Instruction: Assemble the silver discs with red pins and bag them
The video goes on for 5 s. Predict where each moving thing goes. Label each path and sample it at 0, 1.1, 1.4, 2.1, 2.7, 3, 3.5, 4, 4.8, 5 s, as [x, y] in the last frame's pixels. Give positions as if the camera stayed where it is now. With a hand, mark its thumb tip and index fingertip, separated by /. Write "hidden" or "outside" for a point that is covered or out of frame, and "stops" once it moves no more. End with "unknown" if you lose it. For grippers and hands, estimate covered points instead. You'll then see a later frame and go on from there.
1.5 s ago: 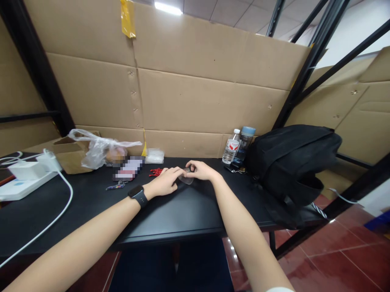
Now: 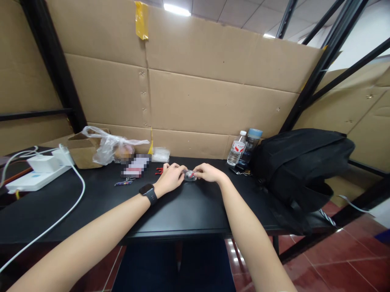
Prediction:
small clear plastic bag: [190, 175] [177, 159] stops
silver disc: hidden hidden hidden [206, 170] [207, 170] [206, 170] [193, 162] [183, 163] [180, 164] [180, 172]
red pin: hidden hidden hidden hidden hidden [169, 169] [179, 163] [178, 161] [180, 164] [184, 169]
left hand: [183, 174]/[186, 173] [149, 175]/[152, 172] [156, 175]/[156, 175] [157, 176]/[156, 176] [162, 170]/[160, 171] [169, 171]/[170, 170] [180, 165]/[179, 167] [178, 164]/[179, 165] [179, 167]/[180, 168] [176, 165]/[179, 162]
right hand: [194, 175]/[192, 177] [182, 163]/[178, 161] [187, 160]/[183, 157] [209, 177]/[205, 168] [209, 176]/[207, 168] [209, 176]/[207, 169] [192, 171]/[190, 160] [178, 172]/[180, 161] [182, 167]/[183, 169] [185, 169]/[186, 172]

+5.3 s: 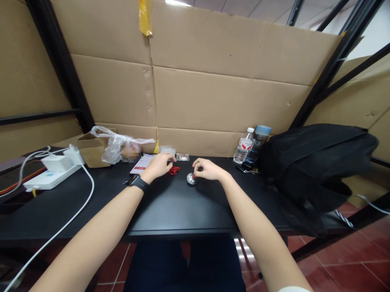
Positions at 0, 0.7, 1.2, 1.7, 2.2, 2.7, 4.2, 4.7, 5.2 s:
small clear plastic bag: hidden hidden hidden hidden hidden hidden hidden [184, 155] [192, 170]
silver disc: [191, 179] [196, 185] stops
silver disc: hidden [214, 170] [214, 167] [190, 161] [186, 162] [187, 160] [189, 180] [189, 180] [189, 171]
red pin: hidden hidden [182, 177] [185, 160] [186, 161] [187, 162] [189, 177] [189, 177] [188, 169]
left hand: [171, 163]/[176, 163] [181, 177]/[179, 178] [180, 177]/[181, 180] [185, 163]/[186, 162] [183, 163]/[185, 162] [184, 162]/[184, 162] [165, 163]/[169, 163] [179, 167]/[187, 163] [190, 180]/[193, 182]
right hand: [195, 175]/[196, 176] [216, 175]/[213, 168] [216, 173]/[212, 164] [190, 170]/[189, 157] [185, 169]/[188, 161] [188, 163]/[188, 166] [200, 184]/[200, 181] stops

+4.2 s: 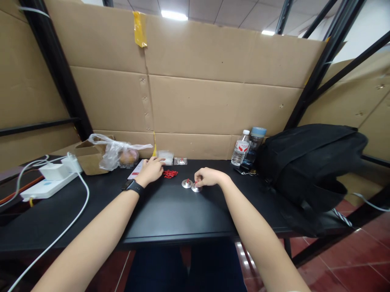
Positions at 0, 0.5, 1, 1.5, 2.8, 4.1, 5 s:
small clear plastic bag: hidden [181, 159] [189, 174] [192, 172] [191, 170] [192, 173] [191, 173]
silver disc: [196, 188] [196, 188] [196, 187] [189, 166] [199, 176] [201, 177] [196, 179]
silver disc: [187, 184] [187, 184] [187, 175] [186, 166] hidden hidden hidden
red pin: [196, 183] [197, 183] [195, 174] [193, 165] hidden hidden hidden
red pin: [187, 181] [187, 181] [186, 173] [184, 164] hidden hidden hidden
left hand: [163, 168]/[167, 167] [177, 171]/[184, 167] [188, 184]/[191, 186] [185, 165]/[184, 166] [190, 184]/[194, 182] [190, 189]/[197, 187] [190, 190]/[198, 187]
right hand: [197, 188]/[198, 185] [197, 189]/[198, 185] [198, 187]/[197, 186] [191, 166]/[191, 166] [202, 182]/[197, 176] [204, 186]/[202, 181] [200, 185]/[199, 180]

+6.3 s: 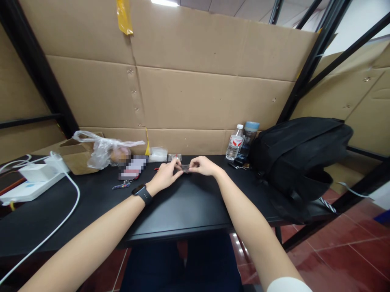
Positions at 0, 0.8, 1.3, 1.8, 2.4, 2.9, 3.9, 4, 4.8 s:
small clear plastic bag: [186, 170] [187, 172] [186, 173] [187, 173] [186, 159] stops
silver disc: hidden hidden hidden hidden hidden [206, 167] [178, 161] stops
red pin: hidden hidden hidden hidden hidden [169, 169] [174, 160] [174, 160] [176, 163]
left hand: [182, 171]/[182, 167] [181, 175]/[184, 173] [183, 180]/[184, 175] [181, 174]/[184, 165] [166, 168]/[168, 166] [168, 168]/[168, 169] [175, 161]/[175, 162] stops
right hand: [190, 171]/[191, 171] [192, 173]/[186, 167] [193, 175]/[187, 171] [188, 174]/[186, 169] [192, 164]/[186, 161] [206, 172]/[201, 164] [175, 167]/[178, 157] [174, 168]/[177, 159] [178, 162]/[177, 163]

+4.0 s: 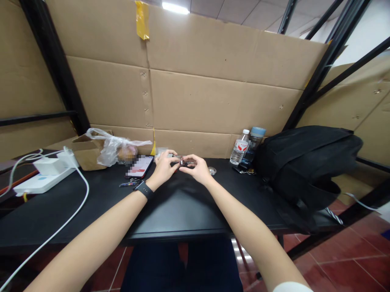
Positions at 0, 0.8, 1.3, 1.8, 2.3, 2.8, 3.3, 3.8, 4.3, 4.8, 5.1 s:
silver disc: [184, 162] [182, 163] [184, 163] [184, 170] [192, 181] stops
silver disc: hidden hidden hidden hidden hidden [210, 170] [211, 168] [187, 161] [184, 163] [184, 162] [185, 174]
red pin: [180, 161] [182, 164] [185, 166] [187, 167] [192, 178] [192, 178] [192, 178] [192, 178] [192, 178] [192, 178] [192, 175]
left hand: [180, 162]/[181, 163] [179, 164]/[179, 164] [183, 166]/[183, 166] [186, 175]/[187, 166] [176, 172]/[175, 169] [175, 171]/[176, 173] [179, 166]/[179, 167] [182, 163]/[180, 163] [181, 164]/[182, 164] [182, 165]/[182, 165] [185, 171]/[185, 168]
right hand: [181, 169]/[184, 161] [185, 164]/[183, 164] [186, 167]/[186, 168] [190, 167]/[189, 168] [200, 175]/[197, 171] [212, 175]/[207, 168] [211, 172]/[208, 165] [183, 170]/[186, 158] [181, 171]/[186, 165] [185, 166]/[186, 168] [186, 170]/[185, 172]

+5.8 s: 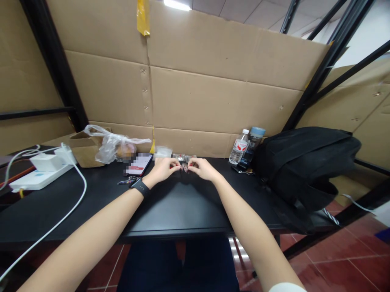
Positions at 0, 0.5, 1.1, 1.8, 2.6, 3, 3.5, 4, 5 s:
silver disc: [186, 166] [185, 164] [197, 156] [197, 155] [202, 157] [206, 166] [203, 174] [201, 174] hidden
left hand: [181, 167]/[180, 168] [182, 162]/[180, 164] [156, 161]/[161, 154] [159, 158]/[160, 160] [189, 174]/[188, 174] [193, 187]/[197, 183] [193, 187]/[198, 184] [191, 188]/[197, 184] [189, 186]/[195, 184]
right hand: [188, 169]/[188, 169] [184, 163]/[183, 157] [195, 156]/[195, 149] [196, 157]/[195, 150] [199, 163]/[197, 155] [205, 173]/[203, 166] [202, 185]/[204, 180] [200, 184]/[202, 179] [193, 175]/[195, 168]

